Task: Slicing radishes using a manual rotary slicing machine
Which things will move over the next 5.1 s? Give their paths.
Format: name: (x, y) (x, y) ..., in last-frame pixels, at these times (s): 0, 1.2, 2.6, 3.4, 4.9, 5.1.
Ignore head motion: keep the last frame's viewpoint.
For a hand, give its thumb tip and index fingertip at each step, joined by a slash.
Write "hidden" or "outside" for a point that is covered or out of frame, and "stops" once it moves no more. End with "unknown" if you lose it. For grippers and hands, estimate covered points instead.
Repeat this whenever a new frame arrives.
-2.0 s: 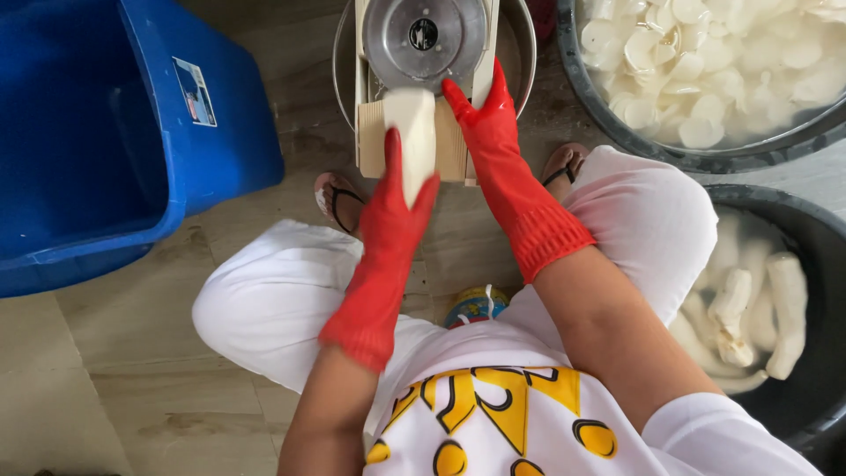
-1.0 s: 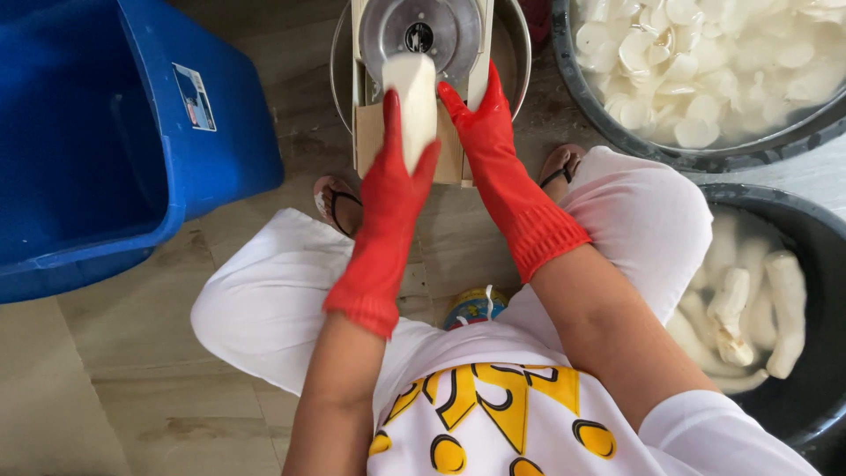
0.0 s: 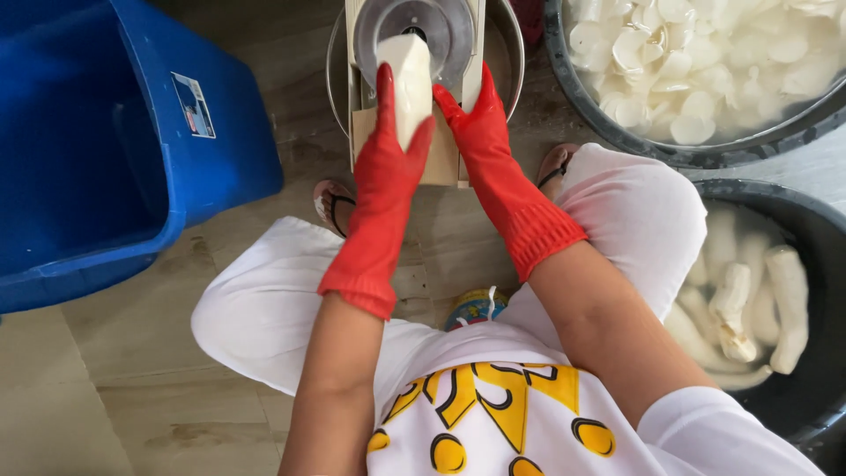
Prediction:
peeled white radish: (408, 86) (409, 153) (410, 143) (408, 77) (408, 91) (410, 149)
left hand: (428, 127)/(383, 75) (427, 193)/(385, 145) (425, 185)/(387, 136) (425, 114)/(381, 61) (423, 131)/(383, 78) (424, 188)/(383, 137)

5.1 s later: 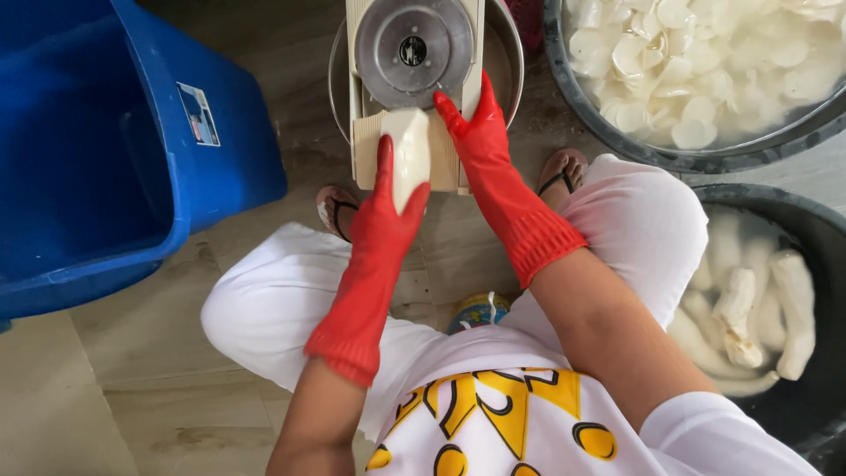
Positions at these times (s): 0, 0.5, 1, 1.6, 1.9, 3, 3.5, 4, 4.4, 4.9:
peeled white radish: (408, 156) (409, 148) (381, 127) (398, 134) (400, 163) (392, 153) (407, 120) (409, 136) (407, 102) (411, 119)
left hand: (422, 194)/(381, 144) (425, 187)/(383, 138) (334, 137)/(367, 131) (422, 198)/(373, 132) (423, 184)/(406, 155) (414, 180)/(401, 156) (408, 135)/(392, 97) (413, 153)/(402, 117) (429, 137)/(425, 108) (415, 137)/(402, 102)
right hand: (437, 102)/(472, 69) (436, 102)/(473, 68) (451, 82)/(464, 46) (448, 93)/(438, 96) (442, 98)/(430, 101) (444, 95)/(480, 65) stops

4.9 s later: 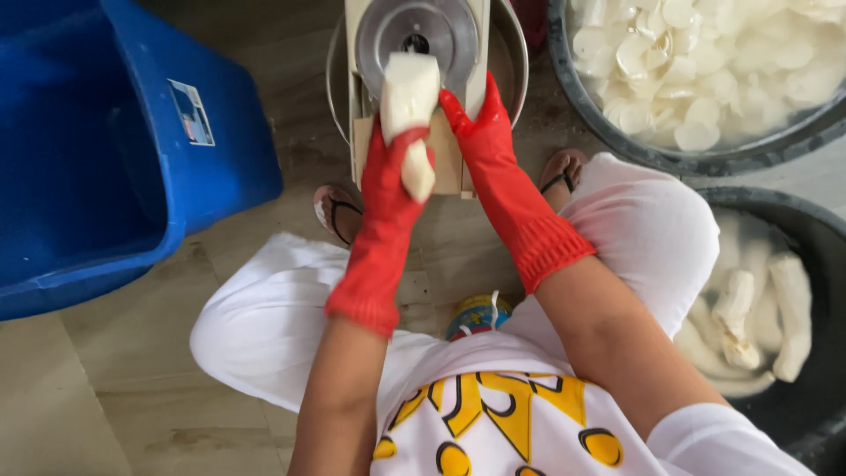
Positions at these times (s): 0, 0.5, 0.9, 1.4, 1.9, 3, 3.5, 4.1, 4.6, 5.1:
peeled white radish: (411, 122) (407, 109) (409, 103) (405, 94) (404, 94) (407, 125) (407, 145) (411, 177) (406, 178) (370, 92)
left hand: (415, 141)/(402, 103) (405, 126)/(400, 93) (431, 140)/(424, 110) (427, 131)/(421, 100) (429, 130)/(419, 99) (427, 155)/(421, 128) (428, 178)/(421, 147) (432, 215)/(429, 184) (430, 213)/(423, 185) (343, 106)/(349, 80)
right hand: (443, 100)/(481, 70) (440, 98)/(479, 67) (440, 97)/(478, 67) (438, 100)/(477, 70) (438, 101)/(477, 69) (441, 98)/(477, 66) (441, 99)/(476, 67) (444, 97)/(476, 64) (440, 99)/(476, 67) (461, 82)/(488, 41)

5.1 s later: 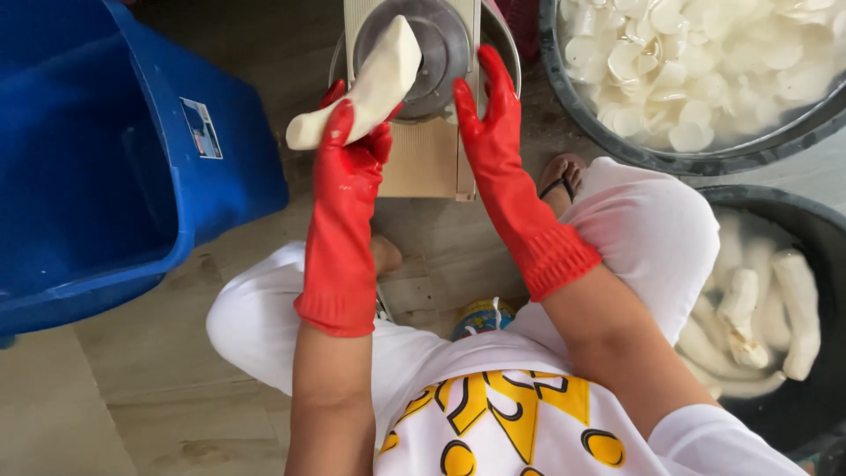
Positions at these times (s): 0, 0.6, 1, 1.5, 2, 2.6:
peeled white radish: (368, 100) (338, 109) (352, 115) (340, 87) (343, 74) (338, 108)
left hand: (341, 115)/(347, 90) (340, 87)/(309, 88) (357, 88)/(304, 87) (346, 62)/(276, 61) (345, 48)/(278, 46) (338, 85)/(274, 85)
right hand: (454, 89)/(480, 51) (429, 116)/(420, 96) (444, 99)/(484, 57) (439, 104)/(478, 68) stops

